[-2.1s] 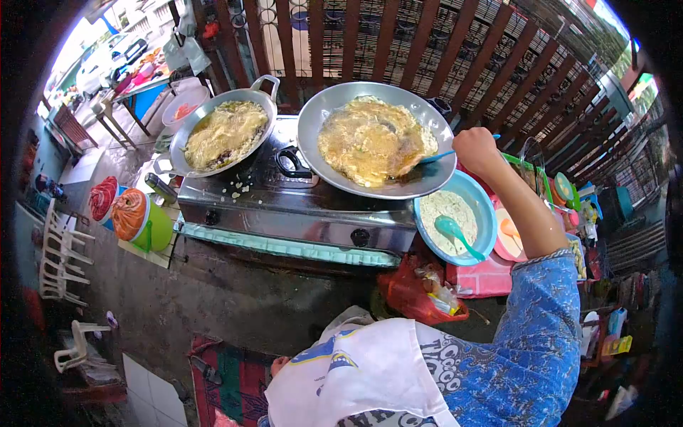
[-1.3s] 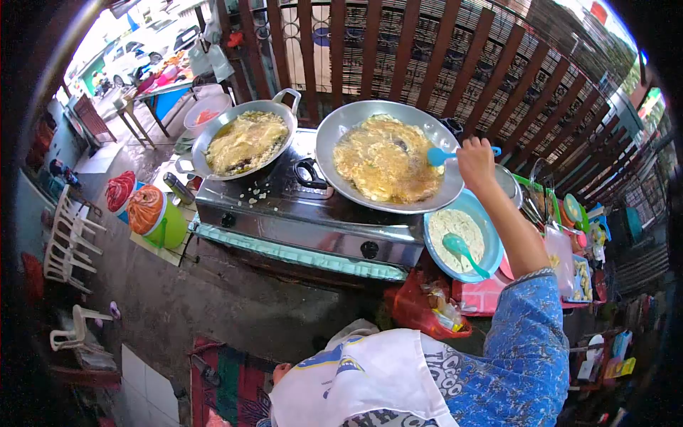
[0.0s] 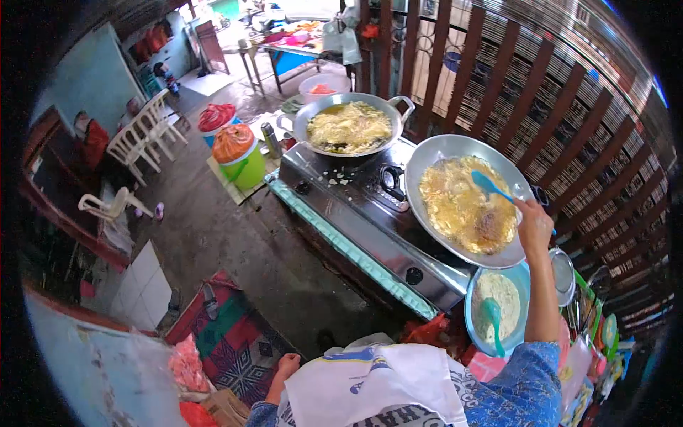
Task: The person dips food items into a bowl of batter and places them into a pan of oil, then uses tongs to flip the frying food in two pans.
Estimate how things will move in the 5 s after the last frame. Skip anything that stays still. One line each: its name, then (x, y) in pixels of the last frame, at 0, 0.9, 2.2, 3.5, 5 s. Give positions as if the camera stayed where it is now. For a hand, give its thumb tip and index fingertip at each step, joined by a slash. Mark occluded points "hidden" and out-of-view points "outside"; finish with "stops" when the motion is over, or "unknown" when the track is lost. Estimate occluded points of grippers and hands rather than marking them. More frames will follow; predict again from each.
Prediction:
blue plastic spoon: (495, 189) (528, 203) (600, 320) (587, 312) (587, 312)
steel tongs with red handle: hidden hidden (590, 339) (590, 339) (597, 324)
black tongs: hidden hidden (580, 322) (580, 308) (606, 305)
left hand: (299, 352)/(297, 353) (304, 407)/(303, 408) (402, 412)/(402, 411) outside (438, 423)/(435, 424)
right hand: (524, 211)/(515, 200) (542, 245)/(540, 230) (596, 341)/(601, 333) (574, 327)/(576, 320) (598, 321)/(597, 319)

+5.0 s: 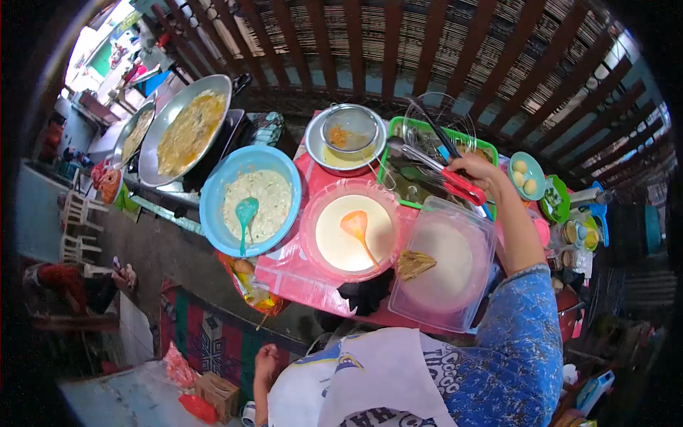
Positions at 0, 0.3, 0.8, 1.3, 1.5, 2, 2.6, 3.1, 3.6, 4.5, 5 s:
steel tongs with red handle: (440, 171) (451, 191) (409, 204) (202, 253) (146, 285) (92, 315) (66, 248) (66, 204) (77, 181) stops
black tongs: (440, 137) (463, 152) (455, 190) (211, 264) (163, 277) (135, 226) (94, 153) (100, 145) (114, 149) (110, 154) (110, 154)
left hand: (274, 343)/(276, 345) (286, 316)/(297, 314) (429, 290)/(428, 264) (245, 294)/(246, 281) (189, 311)/(189, 300) (112, 317)/(119, 311) (76, 259)/(84, 250) (75, 216)/(82, 209) (82, 197)/(89, 192) stops
right hand: (448, 167)/(447, 163) (465, 188)/(462, 182) (421, 226)/(428, 220) (230, 281)/(236, 281) (183, 293)/(188, 280) (133, 217)/(146, 201) (99, 150)/(109, 154) (105, 150)/(109, 126) (121, 153)/(125, 134) (117, 159)/(120, 138) (115, 162)/(120, 143)

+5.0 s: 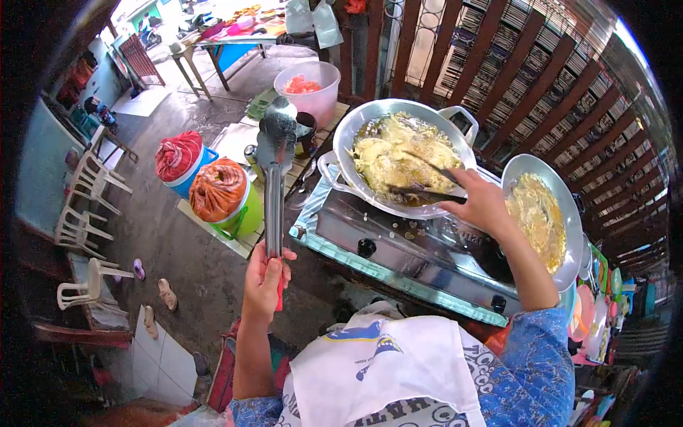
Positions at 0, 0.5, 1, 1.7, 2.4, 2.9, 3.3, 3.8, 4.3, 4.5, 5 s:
steel tongs with red handle: (275, 197) (286, 195) (279, 198) (285, 190) (292, 190) (286, 196) (316, 196) (331, 195) (344, 187) (357, 180) (366, 174)
black tongs: (435, 184) (424, 190) (411, 183) (438, 181) (483, 163) (479, 177) (479, 187) (468, 189) (457, 181) (460, 181) (451, 185)
battered fritter: (416, 165) (416, 165) (416, 165) (416, 165) (416, 165) (416, 165) (428, 172) (426, 166) (419, 166) stops
left hand: (273, 253)/(278, 235) (283, 257)/(280, 236) (280, 260)/(278, 240) (280, 254)/(278, 235) (286, 252)/(283, 231) (284, 253)/(283, 233) (291, 250)/(270, 218) (299, 236)/(278, 195) (312, 217)/(303, 176) (328, 202)/(325, 169) (334, 189)/(331, 168)
right hand: (442, 210)/(450, 171) (432, 215)/(446, 178) (419, 204)/(433, 166) (451, 202)/(463, 169) (488, 176)/(502, 167) (488, 192)/(501, 179) (491, 208)/(496, 176) (481, 206)/(487, 177) (471, 199)/(471, 171) (474, 199)/(475, 171) (466, 202)/(465, 176)

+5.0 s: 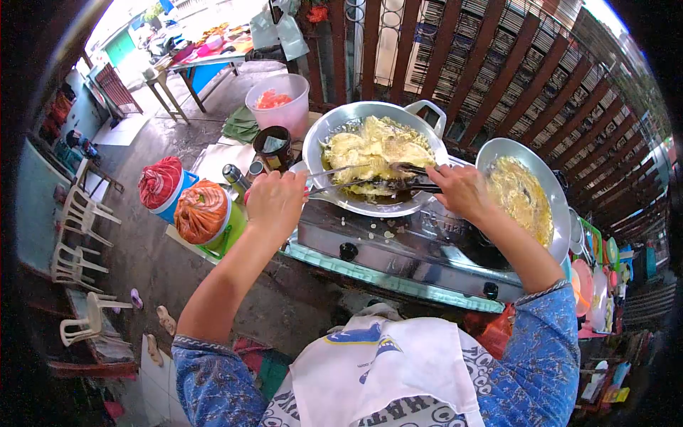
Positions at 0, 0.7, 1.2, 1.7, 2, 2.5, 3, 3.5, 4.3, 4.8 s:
steel tongs with red handle: (333, 179) (328, 182) (325, 185) (323, 182) (307, 182) (335, 195) (336, 195) (327, 191) (308, 189) (301, 189)
black tongs: (422, 178) (433, 178) (441, 177) (444, 187) (461, 171) (447, 174) (450, 179) (450, 176) (409, 195) (456, 190)
battered fritter: (388, 163) (395, 164) (400, 164) (403, 170) (403, 178) (396, 179) (397, 183) (398, 181) (398, 180) (391, 186)
left hand: (304, 198)/(298, 178) (297, 196)/(293, 180) (293, 202)/(291, 183) (293, 199)/(291, 179) (279, 209)/(274, 175) (302, 221)/(299, 185) (298, 212)/(300, 187) (288, 204)/(290, 183) (278, 215)/(274, 180) (274, 215)/(270, 178)
right hand: (439, 193)/(434, 168) (453, 191)/(446, 169) (467, 187)/(456, 167) (469, 197)/(457, 175) (482, 188)/(474, 160) (471, 184)/(464, 162) (474, 188)/(468, 165) (475, 182)/(464, 157) (430, 208)/(430, 187) (485, 198)/(470, 175)

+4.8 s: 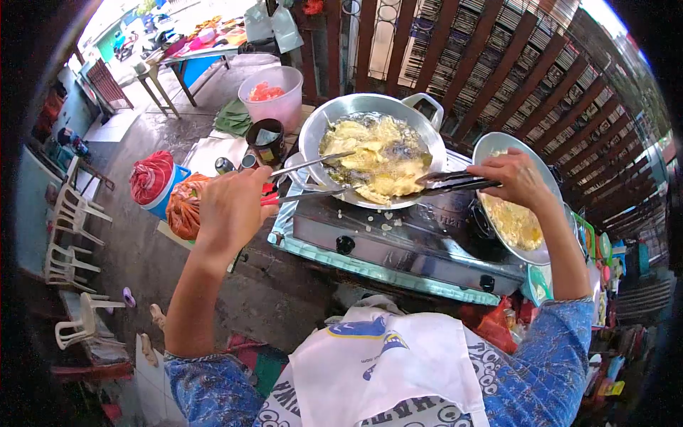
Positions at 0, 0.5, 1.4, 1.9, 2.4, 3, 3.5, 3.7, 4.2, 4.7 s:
steel tongs with red handle: (301, 180) (319, 179) (353, 182) (347, 186) (337, 184) (327, 183) (321, 186) (319, 186) (313, 189) (310, 189)
black tongs: (457, 183) (462, 171) (452, 164) (460, 163) (464, 164) (472, 163) (477, 162) (478, 161) (479, 158) (476, 155)
battered fritter: (393, 184) (393, 184) (404, 160) (406, 161) (403, 161) (399, 161) (407, 161) (409, 161) (409, 161) (404, 156)
left hand: (272, 207)/(269, 168) (290, 202)/(287, 164) (322, 196)/(326, 171) (318, 199)/(322, 177) (308, 196)/(308, 177) (299, 197)/(300, 176) (293, 202)/(292, 179) (291, 203)/(290, 179) (283, 205)/(283, 182) (281, 204)/(279, 183)
right hand: (485, 191)/(471, 167) (487, 186)/(478, 155) (478, 175)/(470, 153) (485, 174)/(475, 150) (493, 175)/(483, 151) (499, 175)/(491, 152) (501, 175)/(495, 154) (501, 174)/(495, 154) (501, 170)/(496, 152) (498, 167)/(492, 145)

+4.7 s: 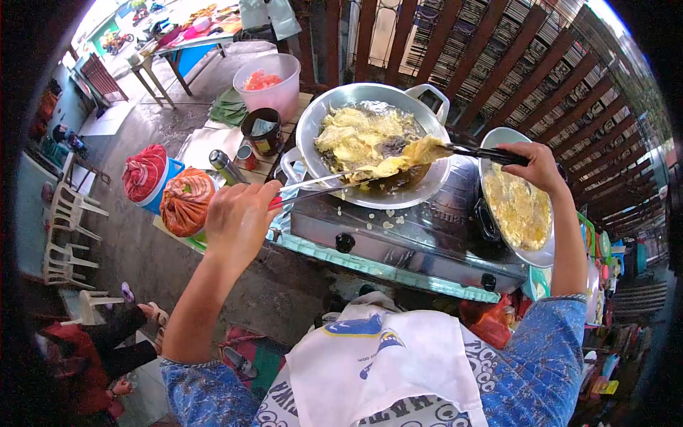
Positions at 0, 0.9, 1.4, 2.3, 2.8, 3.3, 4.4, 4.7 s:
steel tongs with red handle: (307, 191) (309, 192) (309, 189) (320, 190) (344, 192) (345, 187) (352, 189) (335, 189)
black tongs: (486, 154) (436, 190) (442, 196) (449, 177) (441, 169) (444, 159) (432, 157) (461, 162)
battered fritter: (411, 157) (390, 173) (394, 177) (396, 184) (396, 184) (399, 184) (402, 181) (403, 179)
left hand: (276, 207)/(274, 185) (282, 212)/(280, 188) (282, 209)/(281, 181) (286, 224)/(277, 181) (318, 214)/(311, 179) (326, 202)/(316, 174) (333, 206)/(323, 174) (307, 210)/(297, 174)
right hand: (508, 168)/(502, 144) (482, 197)/(466, 184) (473, 210)/(464, 184) (467, 192)/(464, 165) (460, 179)/(456, 157) (467, 167)/(464, 146) (458, 168)/(451, 146) (487, 172)/(473, 144)

